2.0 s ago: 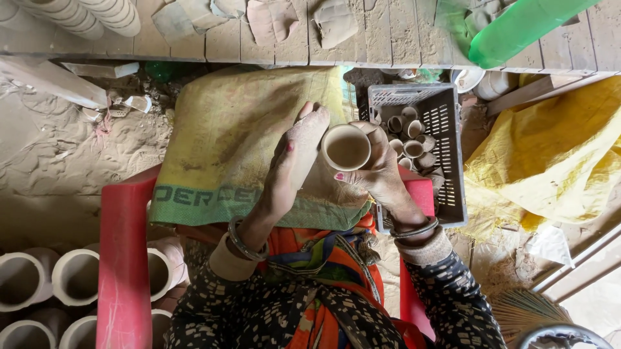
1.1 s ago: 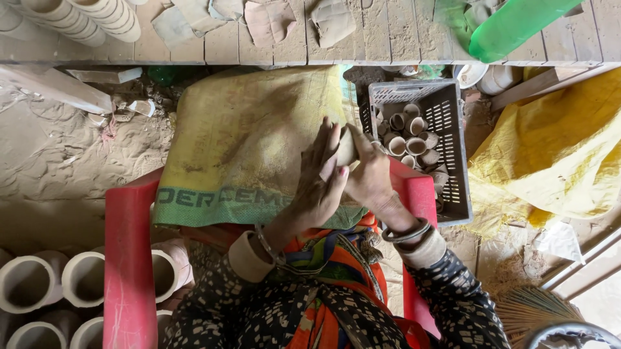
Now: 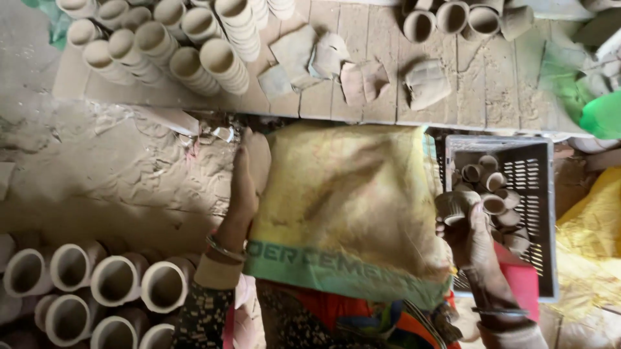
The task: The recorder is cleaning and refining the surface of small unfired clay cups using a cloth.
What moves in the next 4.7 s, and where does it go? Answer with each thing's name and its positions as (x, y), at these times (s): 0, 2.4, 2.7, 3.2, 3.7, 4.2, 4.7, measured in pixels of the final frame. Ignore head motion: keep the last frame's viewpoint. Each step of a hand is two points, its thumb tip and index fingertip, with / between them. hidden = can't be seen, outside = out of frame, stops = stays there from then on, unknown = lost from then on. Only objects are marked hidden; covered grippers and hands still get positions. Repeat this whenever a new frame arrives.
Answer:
small unfired clay cup: hidden (363, 29) (362, 45) (370, 93) (387, 155) (402, 211) (415, 216)
dusty abrasive cloth with dark back: (257, 163) (266, 182) (260, 162) (255, 169) (255, 164) (364, 203) (393, 208)
left hand: (241, 149)/(250, 129) (236, 208)/(255, 197) (242, 147)/(262, 143) (240, 155)/(258, 146) (240, 165)/(260, 144) (386, 254)/(404, 215) (406, 193)/(414, 161)
right hand: (479, 204)/(453, 198) (367, 42)/(365, 38) (382, 52)/(363, 50) (376, 103)/(356, 95) (415, 119)/(363, 134) (422, 166)/(376, 173) (404, 202)/(405, 193)

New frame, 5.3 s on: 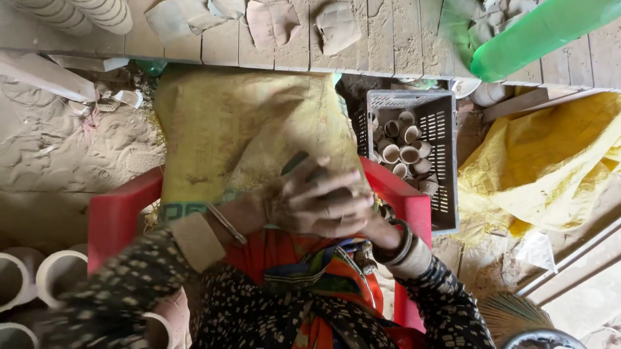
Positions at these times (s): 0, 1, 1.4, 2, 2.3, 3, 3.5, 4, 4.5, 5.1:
small unfired clay cup: hidden (326, 177) (328, 176) (331, 176) (333, 175) (331, 180) (333, 184) (361, 169) (344, 173) (330, 161)
dusty abrasive cloth with dark back: (306, 171) (306, 161) (308, 188) (318, 177) (319, 159) (326, 151) (323, 136) (286, 164) (308, 173) (315, 169)
left hand: (353, 224)/(363, 224) (313, 159)/(317, 141) (351, 233)/(363, 221) (425, 206)/(433, 192) (322, 148)/(332, 135) (334, 142)/(345, 130) (332, 135)/(334, 116) (272, 130)/(283, 113) (345, 207)/(356, 179) (334, 188)/(340, 172)
right hand: (335, 168)/(329, 167) (322, 174)/(321, 171) (327, 180)/(327, 180) (337, 179)/(328, 163) (335, 162)/(334, 164) (331, 169)/(329, 160) (327, 184)/(331, 181) (380, 141)/(336, 151) (367, 145)/(342, 144) (342, 138)/(325, 141)

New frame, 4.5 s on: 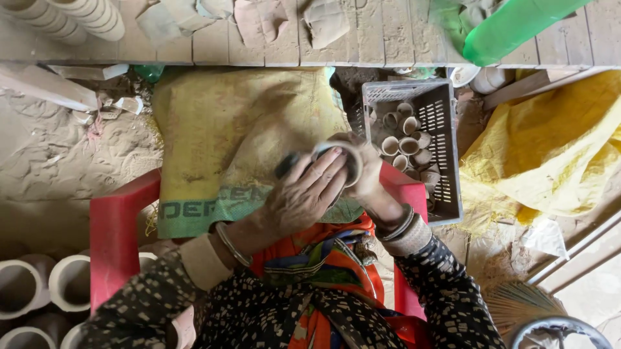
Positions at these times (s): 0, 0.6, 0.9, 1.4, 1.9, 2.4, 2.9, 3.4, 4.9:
small unfired clay cup: (342, 165) (326, 154) (337, 172) (351, 156) (347, 147) (338, 168) (338, 159) (339, 167) (348, 152)
dusty abrasive cloth with dark back: (301, 165) (309, 161) (316, 176) (329, 174) (333, 152) (302, 169) (318, 168) (309, 150) (329, 174)
left hand: (340, 197)/(349, 168) (329, 179)/(334, 162) (322, 183)/(331, 166) (337, 190)/(348, 171) (347, 178)/(354, 160) (332, 188)/(337, 175) (340, 186)/(342, 170) (319, 181)/(334, 168) (328, 186)/(335, 177)
right hand: (363, 136)/(338, 137) (337, 130)/(320, 134) (340, 156)/(324, 148) (353, 141)/(338, 135) (353, 138)/(340, 126) (349, 141)/(330, 142) (340, 151)/(334, 141) (343, 149)/(332, 144) (356, 136)/(336, 139)

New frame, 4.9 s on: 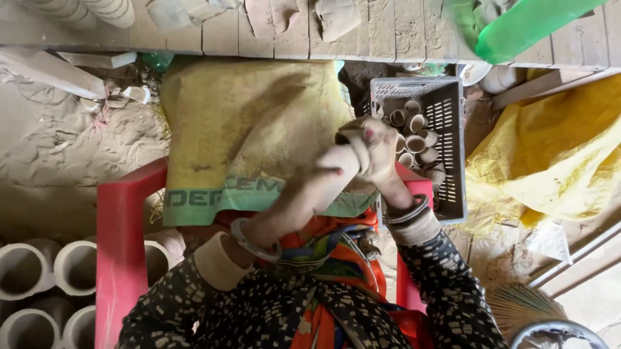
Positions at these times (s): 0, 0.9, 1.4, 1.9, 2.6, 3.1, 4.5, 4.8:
small unfired clay cup: (355, 151) (371, 128) (330, 146) (325, 159) (352, 156) (349, 159) (342, 168) (360, 167)
dusty abrasive cloth with dark back: (335, 173) (272, 133) (296, 135) (270, 150) (268, 157) (283, 161) (330, 182) (267, 171)
left hand: (334, 184)/(341, 176) (208, 129)/(211, 110) (302, 144)/(312, 122) (267, 151)/(268, 128) (248, 163)/(247, 145) (295, 188)/(301, 166) (337, 194)/(346, 181) (255, 174)/(270, 150)
right hand: (364, 135)/(343, 138) (372, 124)/(363, 106) (329, 157)/(338, 132) (335, 162)/(328, 142) (380, 122)/(337, 137) (375, 127)/(342, 137) (354, 140)/(331, 148) (377, 134)/(344, 147)

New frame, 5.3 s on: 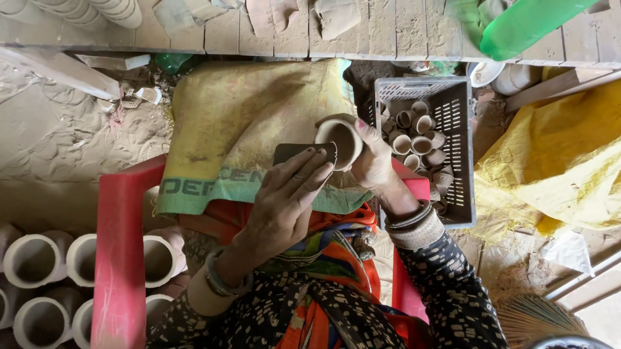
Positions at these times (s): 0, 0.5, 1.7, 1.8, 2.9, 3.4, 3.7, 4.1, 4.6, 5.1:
small unfired clay cup: (340, 142) (332, 157) (353, 153) (358, 152) hidden hidden hidden hidden (326, 173) (325, 164)
dusty abrasive cloth with dark back: (304, 157) (305, 161) (323, 172) (303, 160) (346, 171) (318, 175) (320, 162) (329, 162) (310, 161) (311, 170)
left hand: (307, 186)/(325, 164) (326, 188)/(330, 165) (309, 182)/(317, 171) (288, 174)/(296, 149) (369, 219)/(387, 172) (339, 181)/(319, 142) (357, 182)/(358, 166) (332, 149)/(337, 114) (314, 130)/(311, 105) (327, 172)/(317, 138)
right hand: (360, 118)/(327, 125) (340, 142)/(328, 139) (369, 128)/(345, 134) (375, 122)/(347, 128) (364, 208)/(387, 171) (344, 162)/(337, 150) (338, 167)/(330, 161) (331, 162)/(330, 150) (331, 167)/(326, 154) (323, 164)/(321, 149)

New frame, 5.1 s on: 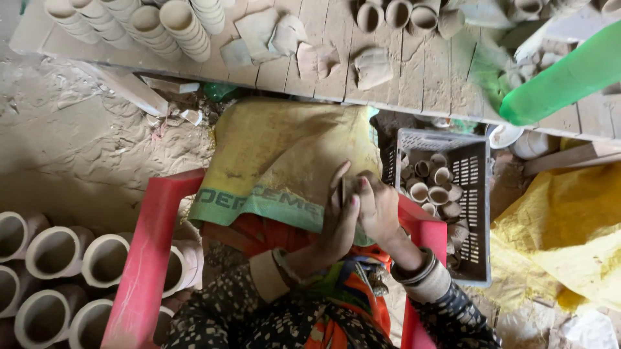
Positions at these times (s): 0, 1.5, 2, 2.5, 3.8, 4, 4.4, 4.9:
small unfired clay cup: (353, 192) (337, 222) (389, 161) (358, 171) (376, 181) (377, 179) (379, 176) (382, 170)
dusty abrasive cloth with dark back: (342, 194) (350, 190) (327, 152) (322, 147) (337, 162) (360, 171) (365, 175) (328, 152)
left hand: (356, 197)/(351, 166) (325, 159)/(336, 145) (297, 139)/(311, 122) (312, 147)/(323, 126) (358, 181)/(352, 148) (400, 210)/(400, 170) (393, 193)/(403, 162) (324, 153)/(331, 127)
right hand: (352, 191)/(351, 178) (339, 215)/(340, 203) (390, 168)/(410, 143) (371, 171)/(388, 151) (392, 166)/(369, 160) (397, 183)/(387, 164) (373, 175)/(377, 161) (410, 161)/(381, 151)

